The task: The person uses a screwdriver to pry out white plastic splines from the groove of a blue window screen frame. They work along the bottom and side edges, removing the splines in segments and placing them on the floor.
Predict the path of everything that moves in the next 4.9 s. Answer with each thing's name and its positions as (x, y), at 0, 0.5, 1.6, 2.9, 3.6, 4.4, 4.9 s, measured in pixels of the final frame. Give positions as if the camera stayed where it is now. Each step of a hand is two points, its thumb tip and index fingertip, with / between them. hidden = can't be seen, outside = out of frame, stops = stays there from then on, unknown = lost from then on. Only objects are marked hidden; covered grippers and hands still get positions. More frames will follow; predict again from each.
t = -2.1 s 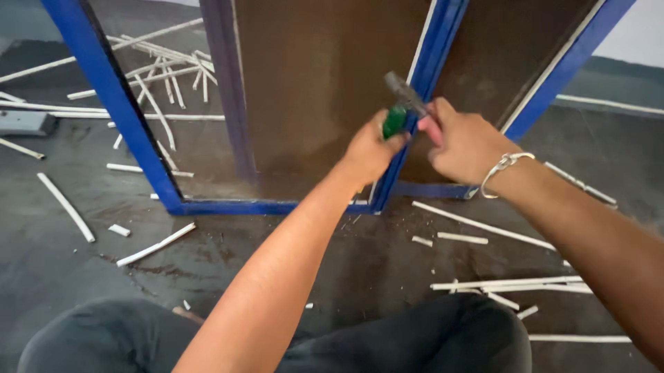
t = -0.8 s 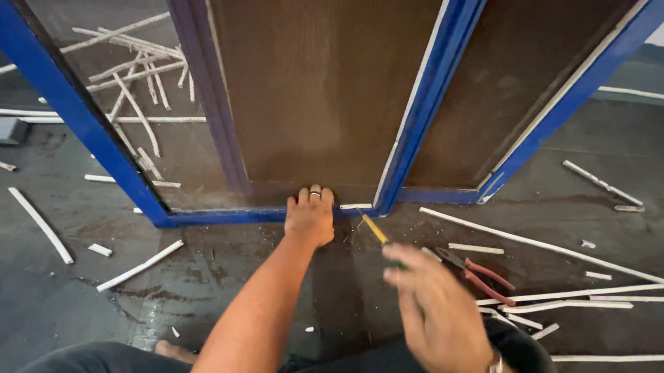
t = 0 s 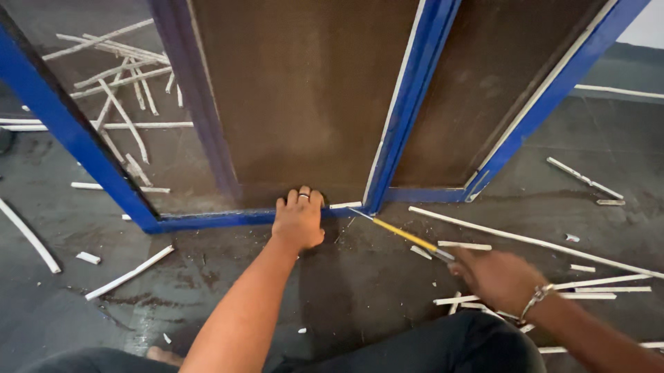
green-handled screwdriver with yellow shaft: (427, 247) (414, 268) (447, 238) (446, 219) (429, 224) (423, 214) (383, 192)
blue window screen frame: (239, 83) (235, 86) (241, 95) (246, 98) (245, 99) (243, 96) (239, 93)
short white spline piece: (345, 205) (345, 205) (345, 205) (345, 205) (345, 206) (345, 205) (336, 196)
right hand: (454, 271)/(452, 252) (437, 278)/(427, 294) (478, 260)/(487, 258) (475, 229)/(483, 223) (447, 232)/(463, 235) (436, 218)/(452, 215) (389, 194)/(419, 188)

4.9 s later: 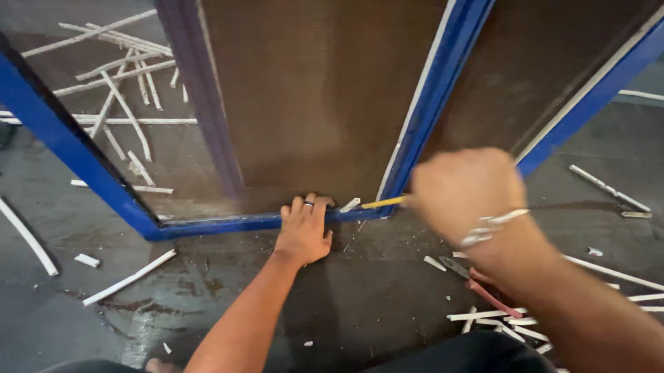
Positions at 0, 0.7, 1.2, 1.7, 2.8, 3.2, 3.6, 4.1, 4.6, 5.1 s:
green-handled screwdriver with yellow shaft: (400, 200) (435, 215) (439, 214) (435, 213) (435, 207) (435, 212) (426, 220) (425, 223) (444, 236) (453, 227)
blue window screen frame: (247, 88) (252, 93) (249, 89) (249, 97) (249, 100) (249, 97) (250, 104) (250, 96) (250, 90) (245, 79)
short white spline piece: (351, 205) (352, 210) (350, 209) (346, 208) (336, 209) (331, 212) (328, 213) (332, 214) (350, 230) (348, 231)
left hand: (328, 235)/(329, 204) (329, 237)/(328, 206) (326, 238)/(326, 206) (325, 236)/(324, 205) (331, 230)/(325, 203) (330, 231)/(324, 203) (328, 230)/(325, 210) (329, 220)/(322, 215) (344, 234)/(330, 221) (338, 222)/(335, 209)
right hand: (407, 203)/(440, 196) (456, 209)/(472, 213) (462, 203)/(479, 211) (459, 203)/(476, 214) (461, 197)/(479, 206) (467, 203)/(475, 208) (449, 215)/(458, 220) (446, 215)/(452, 219) (470, 233)/(480, 242) (473, 228)/(504, 238)

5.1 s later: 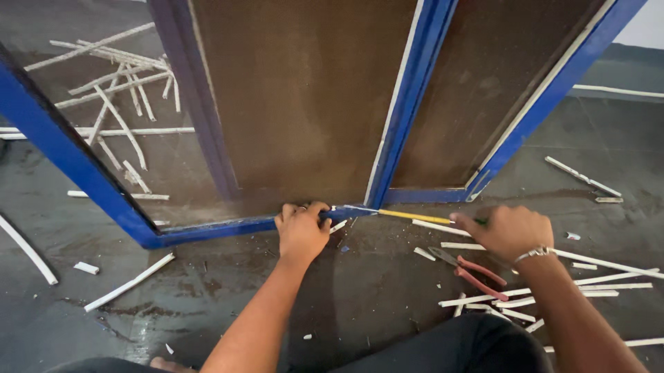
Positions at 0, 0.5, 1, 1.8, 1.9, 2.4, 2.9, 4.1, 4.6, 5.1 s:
green-handled screwdriver with yellow shaft: (436, 220) (416, 200) (414, 203) (408, 206) (403, 218) (427, 234) (431, 248) stops
blue window screen frame: (233, 88) (239, 100) (235, 98) (233, 101) (232, 99) (228, 89) (220, 44) (324, 31) (368, 54) (339, 86)
left hand: (328, 222)/(325, 209) (327, 232)/(326, 213) (326, 233)/(326, 208) (320, 234)/(321, 210) (319, 234)/(320, 209) (308, 218)/(305, 206) (89, 157)/(46, 142) outside outside (73, 15)/outside
right hand: (455, 220)/(484, 228) (431, 194)/(454, 199) (436, 193)/(448, 196) (433, 198)/(448, 205) (425, 202)/(440, 211) (447, 230)/(460, 232) (415, 99)/(423, 91) (657, 118)/(615, 83) (409, 190)/(393, 194) (430, 249)/(436, 237)

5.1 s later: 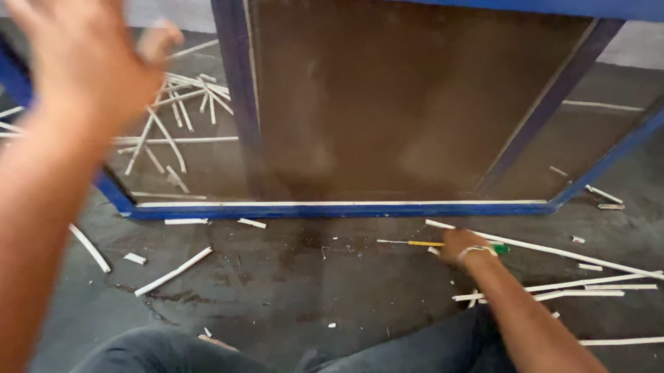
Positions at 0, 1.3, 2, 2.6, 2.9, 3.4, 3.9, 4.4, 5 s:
green-handled screwdriver with yellow shaft: (436, 245) (436, 245) (367, 273) (278, 173) (277, 161) (284, 158) (309, 157) (316, 157) (318, 151)
red-handled pliers: (467, 265) (323, 249) (441, 211) (454, 199) (445, 200) (441, 200) (423, 213) (444, 90) (361, 42)
left hand: (158, 48)/(125, 6) (321, 267)/(316, 260) (389, 275)/(382, 256) (269, 122)/(259, 150) (263, 112)/(255, 142) (285, 120)/(269, 145) (331, 124)/(308, 138) (345, 123)/(331, 132) (343, 120)/(338, 131)
right hand: (441, 253)/(446, 242) (352, 242)/(346, 239) (431, 199)/(427, 202) (433, 185)/(430, 186) (426, 190)/(424, 190) (419, 192)/(418, 192) (410, 206)/(409, 214) (416, 117)/(409, 106) (376, 75)/(368, 54)

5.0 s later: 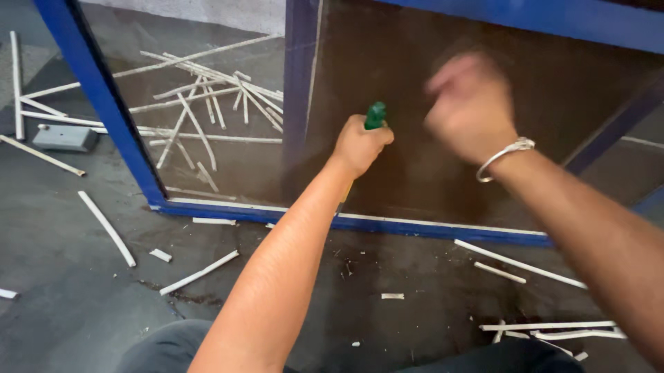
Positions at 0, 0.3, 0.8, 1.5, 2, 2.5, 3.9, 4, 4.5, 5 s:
green-handled screwdriver with yellow shaft: (357, 164) (359, 165) (359, 166) (350, 205) (382, 210) (368, 172) (384, 224) (379, 220) (359, 285) (372, 290)
red-handled pliers: (462, 70) (463, 66) (449, 271) (450, 287) (450, 300) stops
blue window screen frame: (389, 124) (389, 124) (389, 124) (380, 124) (364, 150) (395, 132) (387, 126) stops
left hand: (388, 135)/(381, 146) (388, 137)/(382, 147) (367, 186)/(359, 177) (313, 223)/(315, 203) (323, 219)/(319, 203) (344, 139)/(355, 62) (328, 140)/(347, 64) (327, 140)/(347, 63) (326, 140)/(348, 65) (307, 202)/(313, 156)
right hand: (438, 96)/(432, 75) (420, 116)/(412, 98) (438, 268)/(437, 257) (351, 180)/(351, 183) (413, 193)/(419, 161) (377, 125)/(376, 121) (400, 231)/(402, 232) (396, 225)/(399, 227) (373, 329)/(362, 301) (379, 304)/(374, 296)

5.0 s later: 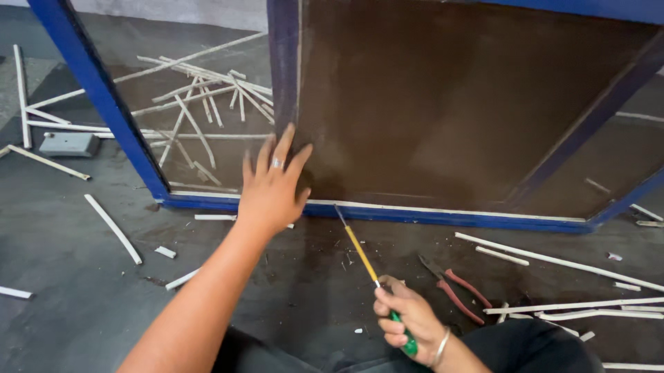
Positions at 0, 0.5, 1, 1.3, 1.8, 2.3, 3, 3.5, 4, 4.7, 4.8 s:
green-handled screwdriver with yellow shaft: (373, 278) (469, 282) (434, 247) (313, 224) (227, 181) (261, 180) (288, 174) (298, 170) (298, 168) (262, 174) (239, 187)
red-handled pliers: (450, 282) (450, 282) (450, 282) (450, 282) (427, 286) (415, 275) (270, 106) (260, 91) (338, 145) (364, 261) hidden
blue window screen frame: (384, 114) (447, 125) (455, 129) (431, 120) (431, 120) (431, 120) (431, 120) (431, 120) (431, 120) (417, 119) (412, 117)
left hand: (304, 193)/(307, 148) (331, 263)/(332, 223) (338, 240)/(329, 207) (342, 202)/(343, 200) (225, 142)/(220, 170) (280, 160)/(263, 179) (316, 155)/(302, 169) (323, 149)/(315, 159) (323, 154)/(312, 159) (227, 139)/(237, 151) (228, 141)/(240, 157)
right hand: (381, 291)/(376, 284) (472, 299)/(471, 281) (451, 274)/(458, 247) (412, 238)/(403, 221) (428, 297)/(438, 282) (416, 286)/(427, 278) (344, 113)/(327, 89) (319, 120)/(321, 101) (390, 177)/(388, 153) (235, 110)/(238, 127) (218, 163)/(221, 171)

